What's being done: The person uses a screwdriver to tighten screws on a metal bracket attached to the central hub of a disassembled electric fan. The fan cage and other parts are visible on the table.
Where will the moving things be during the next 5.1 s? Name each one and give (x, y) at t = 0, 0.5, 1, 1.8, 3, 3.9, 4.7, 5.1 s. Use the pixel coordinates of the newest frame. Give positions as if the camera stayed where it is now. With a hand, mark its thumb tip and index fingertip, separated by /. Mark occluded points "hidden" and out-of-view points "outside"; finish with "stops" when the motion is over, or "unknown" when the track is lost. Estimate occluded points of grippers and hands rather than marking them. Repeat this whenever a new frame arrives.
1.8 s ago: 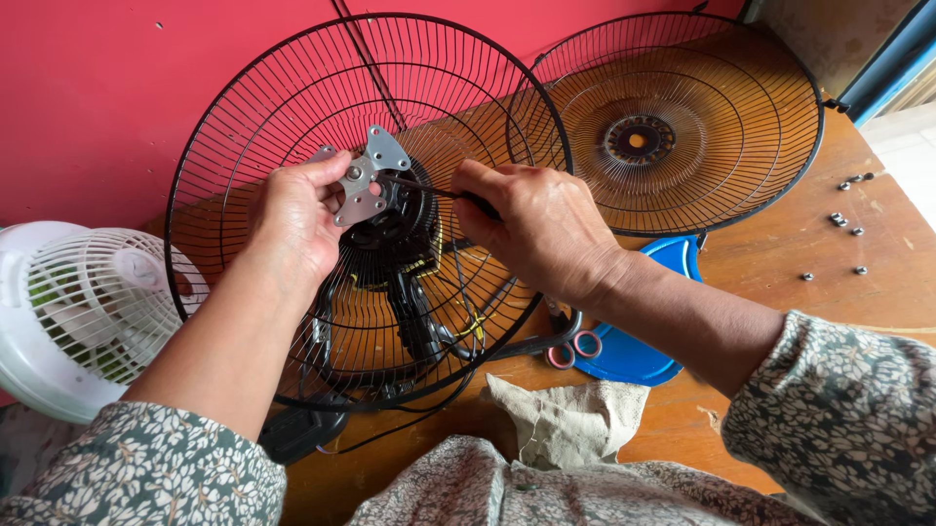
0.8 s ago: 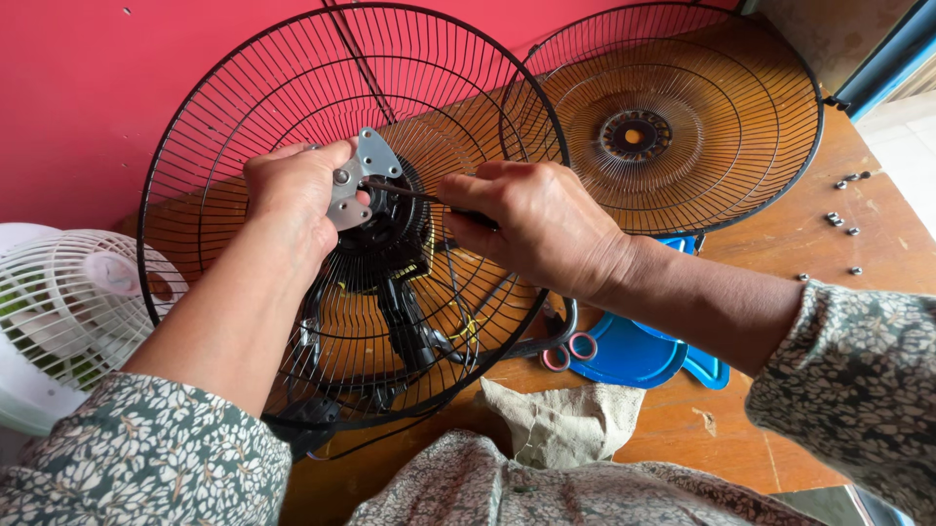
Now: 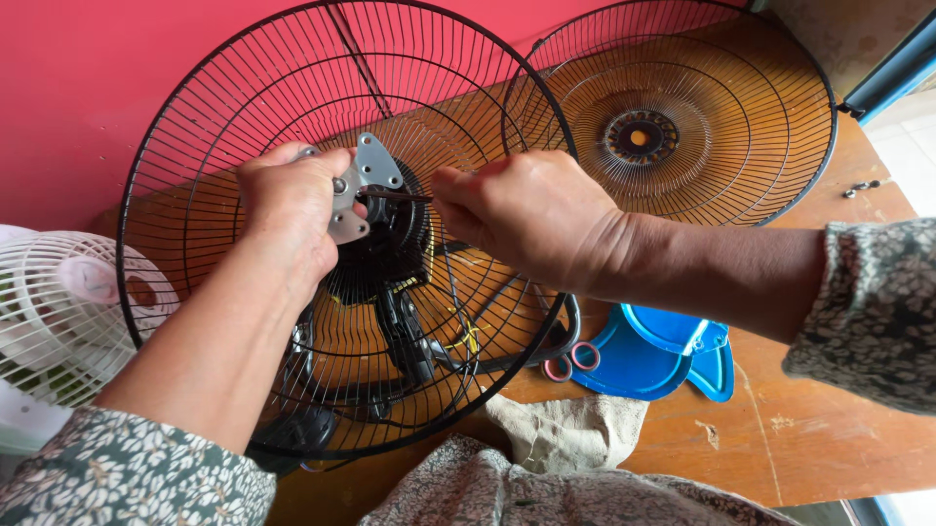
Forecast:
black-handled screwdriver: (436, 200) (457, 212) (428, 191) (470, 200) (463, 207) (443, 200) (465, 205) (428, 189)
right hand: (443, 218)/(459, 202) (426, 209)/(453, 241) (448, 208)/(435, 183) (429, 183)/(458, 216) (439, 197)/(443, 204) (445, 201)/(456, 203) (450, 199)/(451, 212) (463, 208)/(440, 186)

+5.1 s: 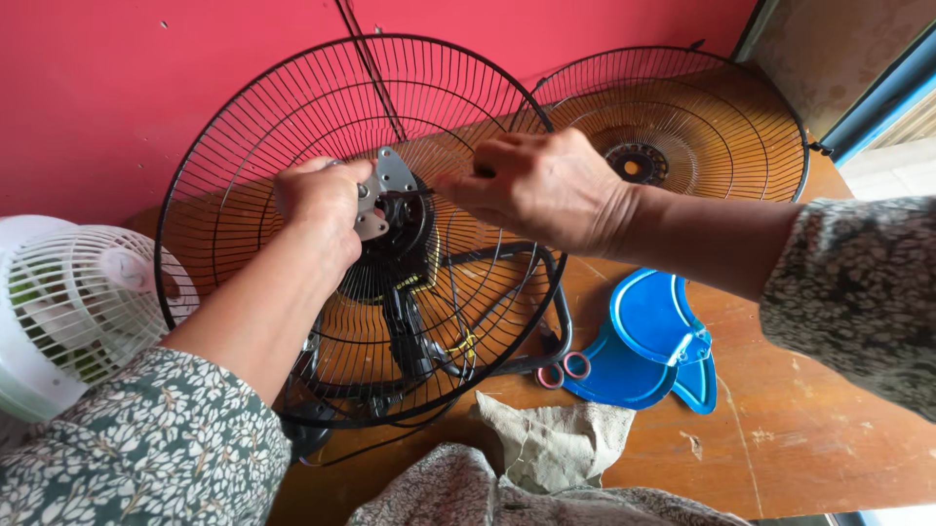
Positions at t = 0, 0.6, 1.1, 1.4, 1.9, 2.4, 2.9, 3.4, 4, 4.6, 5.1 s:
black-handled screwdriver: (439, 190) (475, 205) (463, 202) (448, 199) (457, 211) (574, 133) (563, 139) (466, 168) (482, 138) (521, 128) (513, 143)
black electric fan with rear cage: (386, 241) (387, 239) (380, 243) (380, 242) (379, 239) (386, 231) (386, 230) (393, 232) (423, 227) (443, 236) (419, 234)
three-armed metal bracket: (366, 191) (366, 195) (358, 196) (360, 197) (359, 196) (369, 182) (373, 182) (389, 186) (433, 188) (492, 164) (483, 166)
left hand: (367, 163)/(360, 173) (368, 164)/(358, 175) (359, 164)/(351, 174) (357, 163)/(347, 180) (360, 165)/(348, 178) (350, 173)/(358, 170) (355, 181)/(352, 176) (371, 189)/(372, 183) (287, 231)/(291, 213) (357, 293)/(289, 275) (365, 330)/(280, 294)
right hand: (468, 208)/(449, 188) (452, 203)/(455, 220) (465, 220)/(450, 199) (455, 215)/(452, 191) (439, 200)/(444, 227) (545, 164)/(576, 144) (551, 172)/(569, 146) (443, 185)/(455, 195) (461, 172)/(466, 159) (499, 126)/(500, 130) (489, 135)/(497, 144)

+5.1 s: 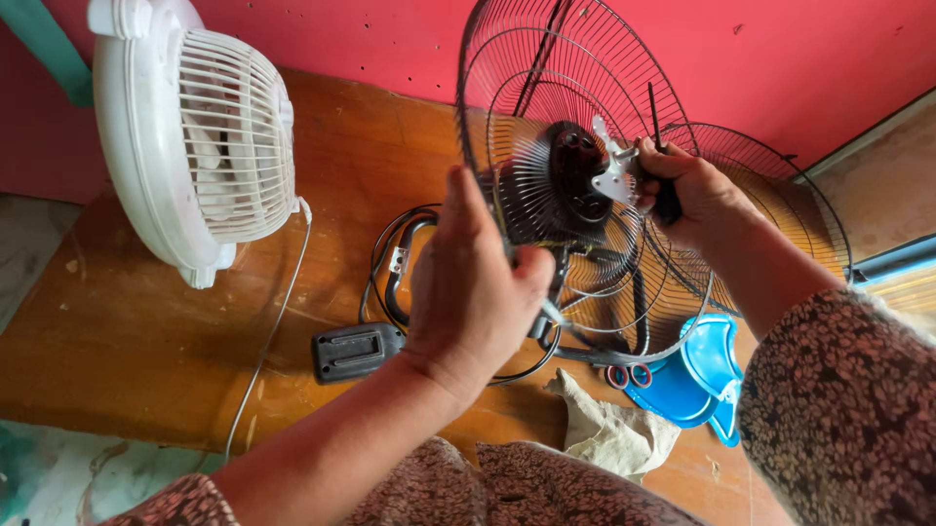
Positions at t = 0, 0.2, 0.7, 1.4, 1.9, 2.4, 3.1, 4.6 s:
black-handled screwdriver: (660, 158) (648, 164) (619, 168) (602, 186) (591, 198) (552, 201) (578, 220) (591, 169)
black electric fan with rear cage: (566, 190) (551, 190) (538, 185) (537, 181) (539, 177) (536, 179) (510, 179) (534, 195)
three-armed metal bracket: (620, 164) (589, 157) (566, 139) (560, 145) (558, 142) (552, 142) (537, 139) (537, 144)
left hand: (517, 244)/(460, 175) (457, 224)/(391, 114) (548, 115)/(542, 124) (551, 104)/(557, 119) (568, 113)/(563, 123) (565, 126)/(558, 127) (547, 120)/(549, 115) (533, 128)/(537, 116)
right hand: (643, 141)/(644, 152) (627, 150)/(622, 160) (594, 157)/(587, 164) (591, 178)/(574, 194) (559, 212)/(569, 212) (531, 254)/(550, 215) (548, 232)/(545, 222) (567, 160)/(557, 166)

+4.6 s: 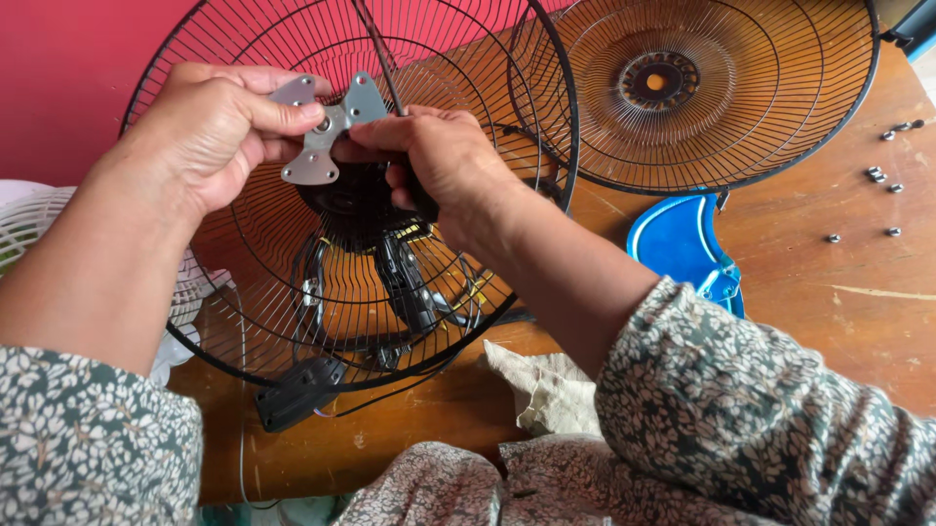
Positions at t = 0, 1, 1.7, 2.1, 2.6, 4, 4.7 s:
black-handled screwdriver: (401, 117) (453, 69) (457, 140) (460, 149) (458, 149) (433, 141) (408, 132)
three-armed metal bracket: (325, 126) (318, 119) (322, 125) (326, 126) (326, 124) (312, 147) (317, 137)
left hand: (313, 108)/(322, 85) (303, 108)/(309, 102) (302, 115)/(317, 115) (307, 117)/(307, 104) (310, 102)/(326, 109) (309, 100)/(314, 109) (314, 100)/(314, 111)
right hand: (359, 127)/(357, 139) (465, 109)/(462, 96) (454, 166)/(445, 109) (464, 178)/(455, 134) (456, 182)/(445, 125) (424, 174)/(431, 123) (411, 131)/(448, 161)

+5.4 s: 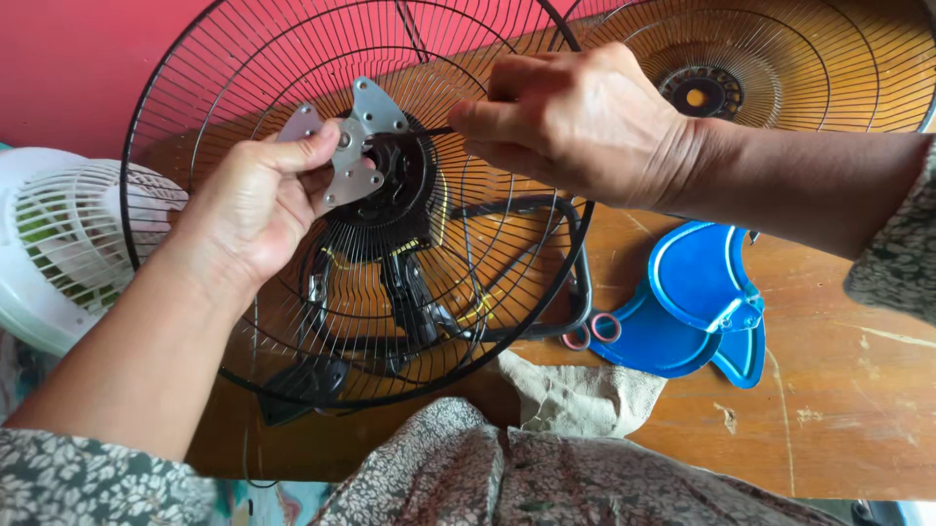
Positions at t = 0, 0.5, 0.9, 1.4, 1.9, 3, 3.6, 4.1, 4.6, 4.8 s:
black-handled screwdriver: (450, 130) (487, 138) (483, 122) (455, 153) (476, 174) (474, 187) (434, 67) (432, 68) (482, 88) (523, 176)
black electric fan with rear cage: (380, 190) (379, 199) (378, 196) (383, 197) (380, 194) (380, 202) (382, 197) (380, 203) stops
three-armed metal bracket: (345, 142) (354, 152) (357, 150) (353, 151) (346, 150) (353, 151) (358, 144) (358, 150) stops
left hand: (324, 132)/(343, 128) (345, 138)/(358, 136) (343, 135)/(358, 135) (337, 139)/(350, 137) (333, 138)/(349, 132) (336, 134)/(349, 133) (338, 136)/(342, 124) (341, 142)/(322, 118) (348, 144)/(354, 138) (340, 136)/(349, 130)
right hand: (485, 152)/(479, 128) (483, 135)/(495, 147) (477, 147)/(477, 114) (458, 162)/(464, 163) (450, 162)/(451, 185) (436, 176)/(454, 214) (402, 123)/(423, 99) (403, 130)/(419, 97) (487, 132)/(477, 109) (521, 204)/(499, 157)

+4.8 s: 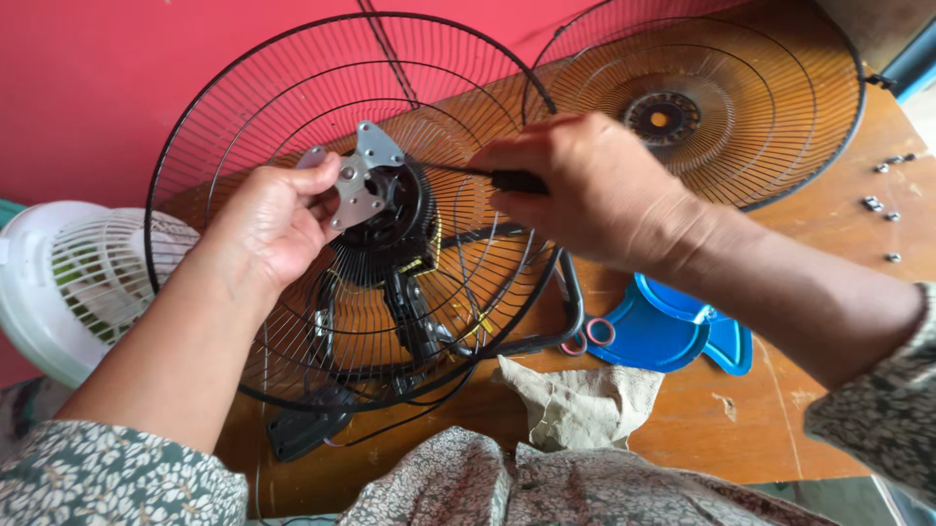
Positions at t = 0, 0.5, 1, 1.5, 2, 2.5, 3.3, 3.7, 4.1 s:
black-handled screwdriver: (497, 177) (481, 206) (569, 91) (563, 83) (528, 201) (454, 192) (444, 182) (436, 182) (450, 193)
black electric fan with rear cage: (379, 219) (386, 218) (415, 220) (415, 219) (406, 227) (389, 232) (379, 229) stops
three-armed metal bracket: (351, 174) (344, 177) (325, 166) (321, 160) (334, 183) (362, 187) (346, 188) stops
left hand: (333, 159)/(341, 154) (322, 158)/(337, 162) (300, 157)/(319, 163) (297, 158)/(322, 169) (315, 167)/(329, 169) (351, 164)/(359, 167) (347, 136)/(354, 162) (342, 149)/(346, 168) (350, 154)/(349, 170)
right hand: (497, 201)/(474, 162) (479, 231)/(464, 202) (530, 128)/(552, 93) (530, 133)/(550, 88) (526, 178)/(524, 169) (455, 204)/(466, 200) (451, 204)/(431, 169) (438, 188)/(470, 192) (447, 195)/(464, 226)

